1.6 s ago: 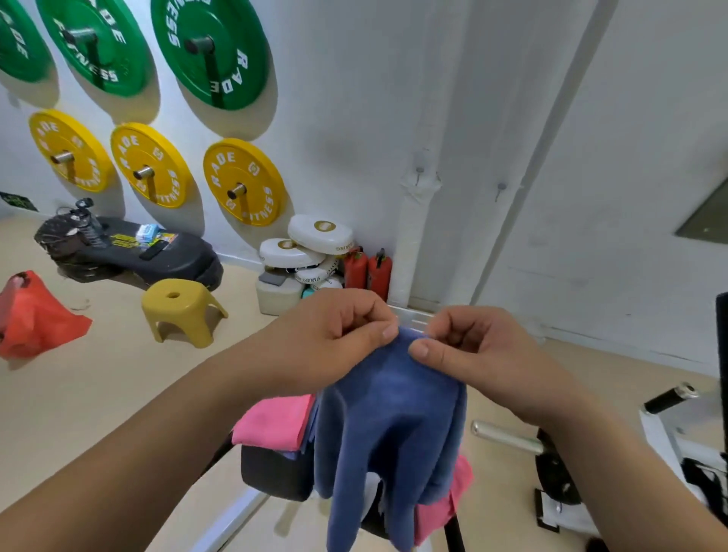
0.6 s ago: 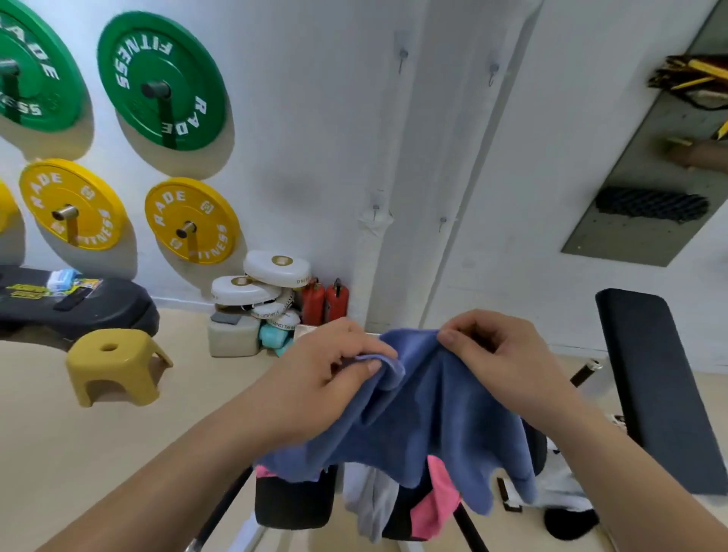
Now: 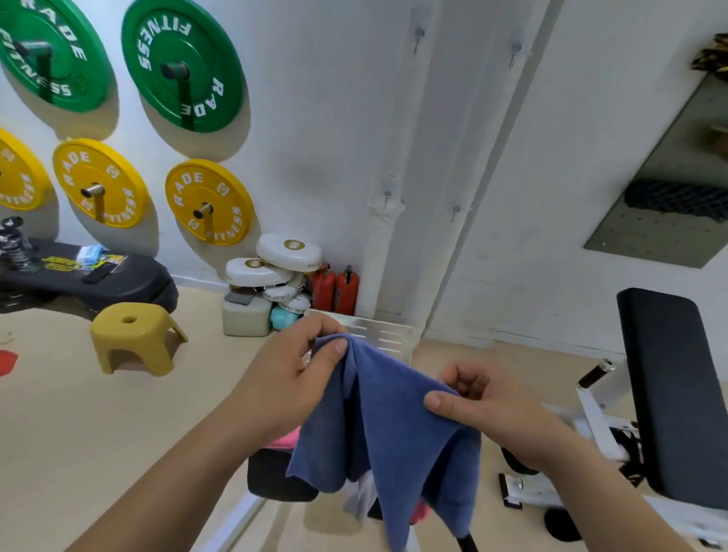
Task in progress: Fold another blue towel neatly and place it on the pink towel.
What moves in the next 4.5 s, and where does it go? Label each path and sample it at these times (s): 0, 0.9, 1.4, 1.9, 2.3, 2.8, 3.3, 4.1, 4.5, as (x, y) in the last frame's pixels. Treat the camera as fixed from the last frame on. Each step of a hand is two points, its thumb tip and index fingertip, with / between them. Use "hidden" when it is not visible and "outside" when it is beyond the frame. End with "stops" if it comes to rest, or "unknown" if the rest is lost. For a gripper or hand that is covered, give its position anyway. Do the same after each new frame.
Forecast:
blue towel: (389, 432) (407, 472) (393, 516) (380, 521) (355, 507) (339, 437) (381, 409) (415, 423) (419, 469)
left hand: (337, 341)/(351, 348) (349, 388)/(351, 412) (392, 451)/(422, 443) (379, 443)/(400, 454) (348, 387)/(370, 402) (295, 338)/(318, 340) (287, 320)/(310, 319) (311, 351)/(323, 363) (410, 435)/(430, 437)
right hand: (426, 402)/(438, 404) (439, 411)/(449, 428) (405, 452)/(397, 466) (403, 474)/(399, 429) (407, 520)/(417, 488) (472, 504)/(484, 496) (514, 396)/(509, 412) (521, 369)/(517, 375) (423, 446)/(422, 461)

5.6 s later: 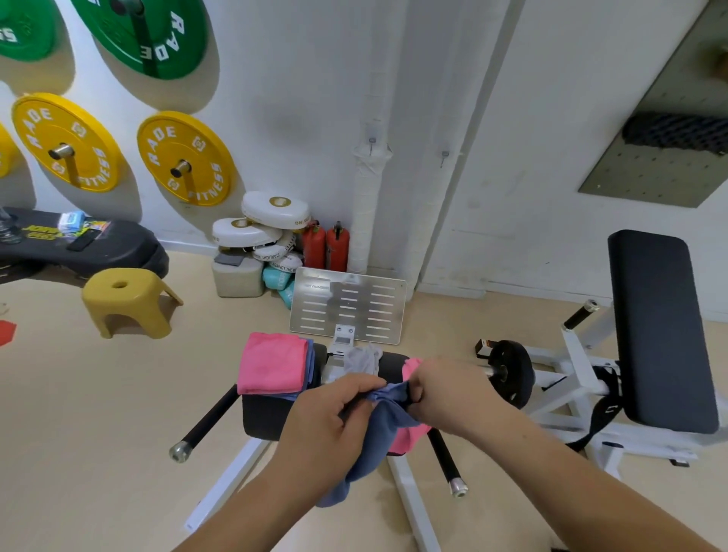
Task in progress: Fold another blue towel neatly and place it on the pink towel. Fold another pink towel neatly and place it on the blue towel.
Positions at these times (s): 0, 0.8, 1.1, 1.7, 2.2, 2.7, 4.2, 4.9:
blue towel: (378, 432) (367, 427) (417, 421) (479, 410) (416, 371) (302, 350) (284, 365) (268, 365)
left hand: (368, 395)/(387, 379) (374, 366)/(385, 351) (397, 444)/(397, 420) (408, 440)/(412, 428) (341, 367)/(342, 372) (273, 295)/(266, 314) (257, 369)/(269, 340) (308, 342)/(317, 339)
right hand: (416, 400)/(438, 402) (372, 384)/(368, 356) (414, 330)/(435, 352) (528, 323)/(539, 346) (470, 308)/(474, 329) (331, 305)/(333, 321) (285, 356)/(304, 321) (366, 356)/(370, 351)

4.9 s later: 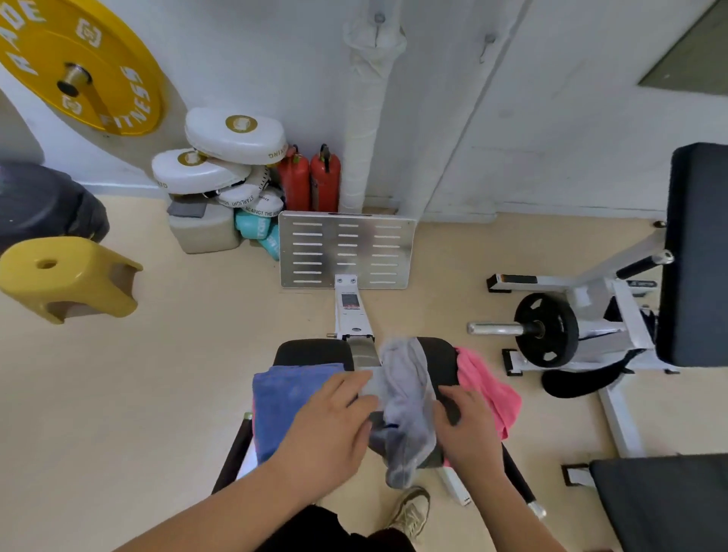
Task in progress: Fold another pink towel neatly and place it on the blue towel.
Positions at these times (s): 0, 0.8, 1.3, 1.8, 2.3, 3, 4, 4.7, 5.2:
pink towel: (489, 393) (493, 437) outside outside (708, 495) outside outside outside outside
left hand: (366, 425)/(376, 413) (484, 514)/(488, 504) outside outside (671, 480)/(620, 494) outside outside outside outside
right hand: (435, 404)/(436, 391) (514, 408)/(529, 440) outside outside outside outside outside outside outside

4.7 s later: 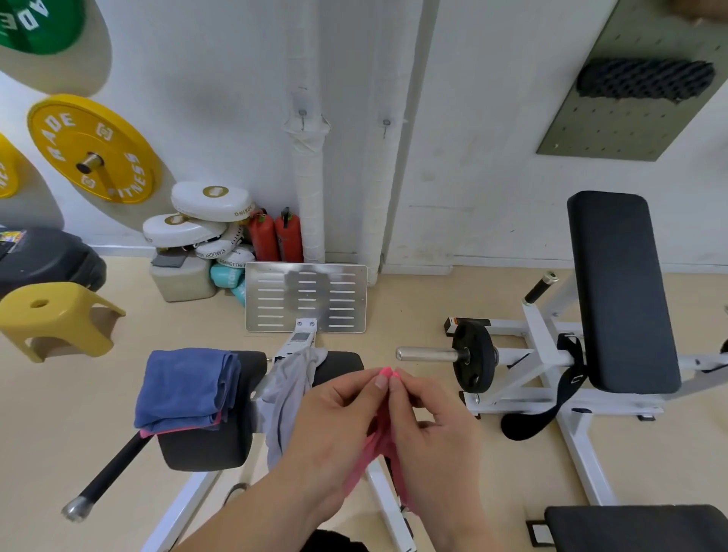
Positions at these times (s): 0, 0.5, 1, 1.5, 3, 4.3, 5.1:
pink towel: (380, 438) (367, 457) (362, 412) (376, 379) (370, 405) (260, 371) (178, 367)
left hand: (387, 379)/(408, 379) (397, 403)/(398, 390) (361, 338)/(384, 341) (317, 311)/(337, 309) (375, 381)/(392, 361) (215, 322)/(215, 328) (127, 349)/(138, 352)
right hand: (394, 386)/(384, 379) (405, 414)/(376, 390) (384, 424)/(382, 420) (471, 393)/(471, 378) (372, 373)/(360, 339) (299, 326)/(303, 337) (186, 320)/(193, 334)

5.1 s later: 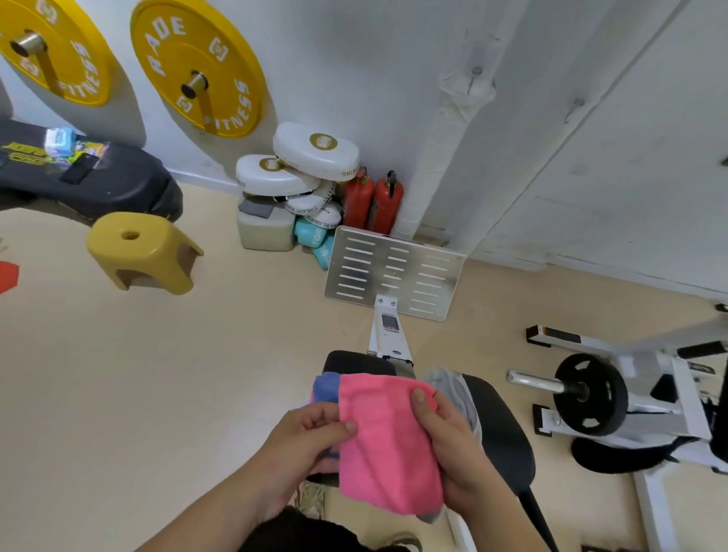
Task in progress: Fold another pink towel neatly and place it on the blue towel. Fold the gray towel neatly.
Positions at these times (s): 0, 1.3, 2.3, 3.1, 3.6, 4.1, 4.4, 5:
pink towel: (389, 442) (333, 412) stops
gray towel: (457, 401) (445, 439) outside outside outside outside outside outside
left hand: (361, 435)/(361, 429) (417, 444)/(426, 434) outside outside outside (695, 507)/(714, 528) (672, 513)/(687, 529) outside
right hand: (410, 393)/(398, 397) (469, 439)/(479, 440) outside outside outside outside outside outside

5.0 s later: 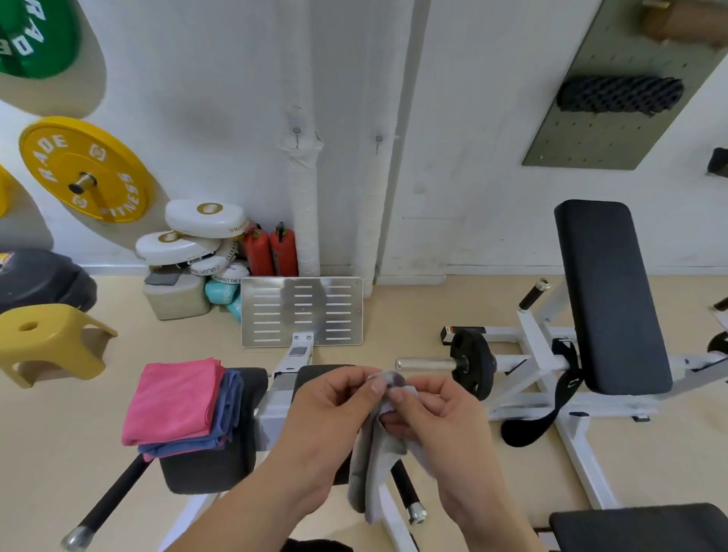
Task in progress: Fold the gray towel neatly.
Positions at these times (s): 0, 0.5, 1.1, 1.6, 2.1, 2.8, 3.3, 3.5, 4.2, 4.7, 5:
gray towel: (378, 450) (381, 448) (383, 485) (361, 420) (372, 360) (357, 414) (341, 422) (335, 450) (386, 393) (330, 327) (282, 275)
left hand: (380, 383)/(394, 381) (381, 399)/(395, 406) (399, 418)/(413, 400) (335, 326)/(353, 324) (260, 305)/(275, 299) (356, 377)/(380, 384) (332, 386)/(357, 361) (342, 378)/(372, 357) (308, 432)/(308, 423) (314, 396)/(313, 374) (222, 343)/(210, 342)
right hand: (394, 391)/(402, 386) (396, 407)/(399, 382) (424, 405)/(415, 366) (407, 430)/(416, 426) (487, 324)/(471, 342) (370, 379)/(364, 419) (352, 398)/(338, 385) (347, 383)/(349, 339) (419, 276)/(441, 309) (295, 223)/(328, 254) (290, 168)/(320, 193)

